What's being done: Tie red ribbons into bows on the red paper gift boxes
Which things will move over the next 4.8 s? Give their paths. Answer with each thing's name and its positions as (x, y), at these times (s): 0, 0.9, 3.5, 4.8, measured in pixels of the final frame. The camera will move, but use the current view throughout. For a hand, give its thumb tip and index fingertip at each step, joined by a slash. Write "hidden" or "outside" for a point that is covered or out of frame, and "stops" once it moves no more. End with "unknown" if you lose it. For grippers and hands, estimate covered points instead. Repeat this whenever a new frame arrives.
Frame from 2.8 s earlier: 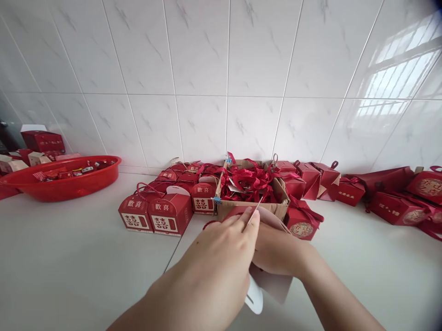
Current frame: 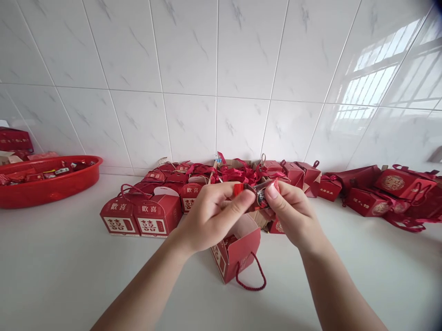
left hand: (250, 190)/(231, 215) (239, 177)/(239, 200) (183, 149)/(189, 173) (232, 250)/(227, 239)
right hand: (266, 187)/(273, 212) (268, 180)/(280, 206) unknown

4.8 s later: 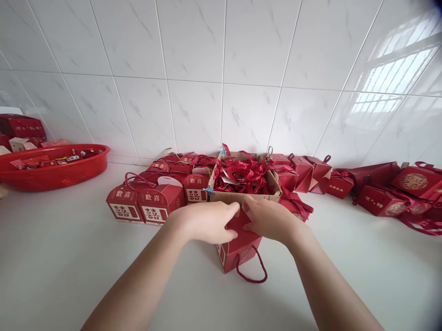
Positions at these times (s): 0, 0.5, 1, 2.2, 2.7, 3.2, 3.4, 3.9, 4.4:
red paper gift box with cord handles: (239, 243) (239, 243) (239, 253) (246, 249) stops
red satin ribbon: hidden hidden hidden (277, 171) (294, 203) (317, 249) (302, 246) stops
left hand: (233, 242)/(228, 230) (228, 238)/(235, 215) (249, 250)/(239, 226) (259, 228)/(232, 239) (259, 226)/(232, 238) (256, 213)/(233, 224) (255, 215)/(237, 223) (254, 225)/(248, 228) (257, 222)/(255, 229)

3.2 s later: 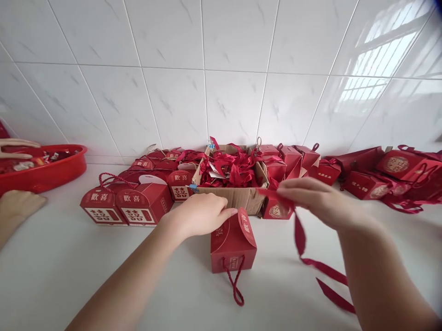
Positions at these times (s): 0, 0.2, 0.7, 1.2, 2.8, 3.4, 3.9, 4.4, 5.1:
red paper gift box with cord handles: (233, 242) (232, 244) (233, 245) (233, 246) (236, 238) (241, 242) stops
red satin ribbon: (300, 241) (285, 240) (286, 240) (287, 239) (298, 218) (271, 254) (271, 254) (270, 254) (241, 216)
left hand: (240, 208)/(216, 222) (239, 210)/(220, 220) (238, 221)/(232, 224) (241, 218)/(240, 225) (225, 217)/(206, 222) (228, 223)/(210, 233) (227, 222)/(210, 232) (228, 213)/(213, 220) (160, 141)/(157, 154)
right hand: (274, 195)/(282, 210) (257, 208)/(276, 218) (257, 213)/(279, 216) (260, 214)/(280, 215) (380, 168)/(346, 166) (241, 202)/(243, 202) (240, 207)/(240, 207) (237, 207)/(238, 208) (274, 234)/(274, 235)

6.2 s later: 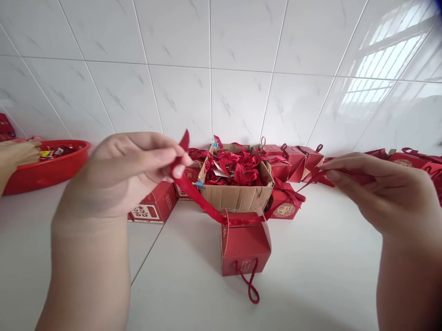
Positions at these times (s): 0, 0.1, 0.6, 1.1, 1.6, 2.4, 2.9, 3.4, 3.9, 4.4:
red paper gift box with cord handles: (245, 244) (245, 244) (243, 251) (244, 256) (244, 256) (244, 256) (244, 256) (244, 256) (249, 268) (246, 259)
red satin ribbon: (242, 221) (243, 222) (245, 226) (240, 228) (271, 190) (248, 239) (249, 238) (252, 238) (253, 245) (250, 236)
left hand: (178, 152)/(182, 155) (197, 167)/(201, 158) (225, 159)/(230, 150) (236, 145)/(244, 134) (257, 174)/(272, 154) (241, 139)/(235, 143) (239, 139)/(231, 141) (240, 137)/(232, 138) stops
right hand: (327, 175)/(324, 170) (337, 170)/(337, 162) (322, 152)/(334, 134) (269, 157)/(261, 150) (271, 158)/(265, 162) (289, 152)/(305, 145) (294, 149)/(312, 141) (301, 150)/(323, 143) (304, 148)/(329, 138) (302, 149)/(325, 140)

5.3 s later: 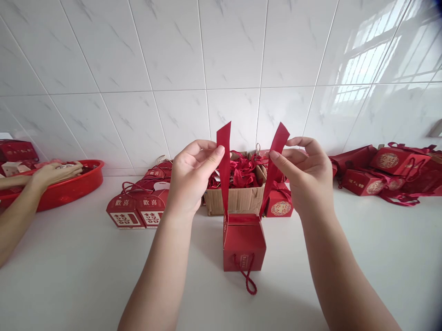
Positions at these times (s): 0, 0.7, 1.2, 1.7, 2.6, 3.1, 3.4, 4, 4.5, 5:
red satin ribbon: (243, 222) (243, 221) (244, 220) (242, 220) (241, 184) (244, 183) (241, 221) (240, 218) (243, 221) (243, 231)
left hand: (227, 148)/(222, 150) (232, 150)/(228, 150) (255, 163)/(243, 160) (251, 166)/(246, 167) (245, 168)/(235, 192) (220, 193)/(225, 190) unknown
right hand: (273, 155)/(288, 148) (269, 156)/(269, 151) (258, 166)/(250, 161) (256, 163)/(254, 172) (253, 185)/(244, 188) (277, 181)/(276, 188) (304, 224)/(301, 232) (258, 219)/(264, 233) (262, 223)/(272, 241) (275, 242)/(288, 250)

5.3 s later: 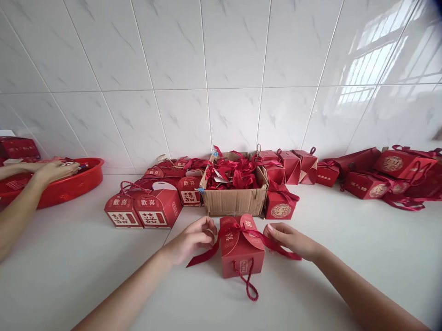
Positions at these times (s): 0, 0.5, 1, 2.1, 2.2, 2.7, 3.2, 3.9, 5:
red paper gift box with cord handles: (241, 247) (242, 250) (242, 247) (244, 259) stops
red satin ribbon: (241, 230) (240, 232) (241, 233) (241, 242) stops
left hand: (213, 241)/(214, 233) (231, 247)/(231, 228) (228, 238)/(223, 245) (225, 232)/(226, 233) (224, 232)/(223, 234) (222, 232)/(205, 247) (220, 232)/(203, 245) (231, 248)/(233, 240) (229, 250)/(233, 238)
right hand: (266, 227)/(273, 245) (253, 233)/(267, 242) (255, 236)/(273, 246) (255, 240)/(276, 260) (255, 241)/(276, 260) (262, 244)/(284, 261) (263, 245)/(288, 260) (257, 243)/(272, 254) (258, 245)/(273, 255)

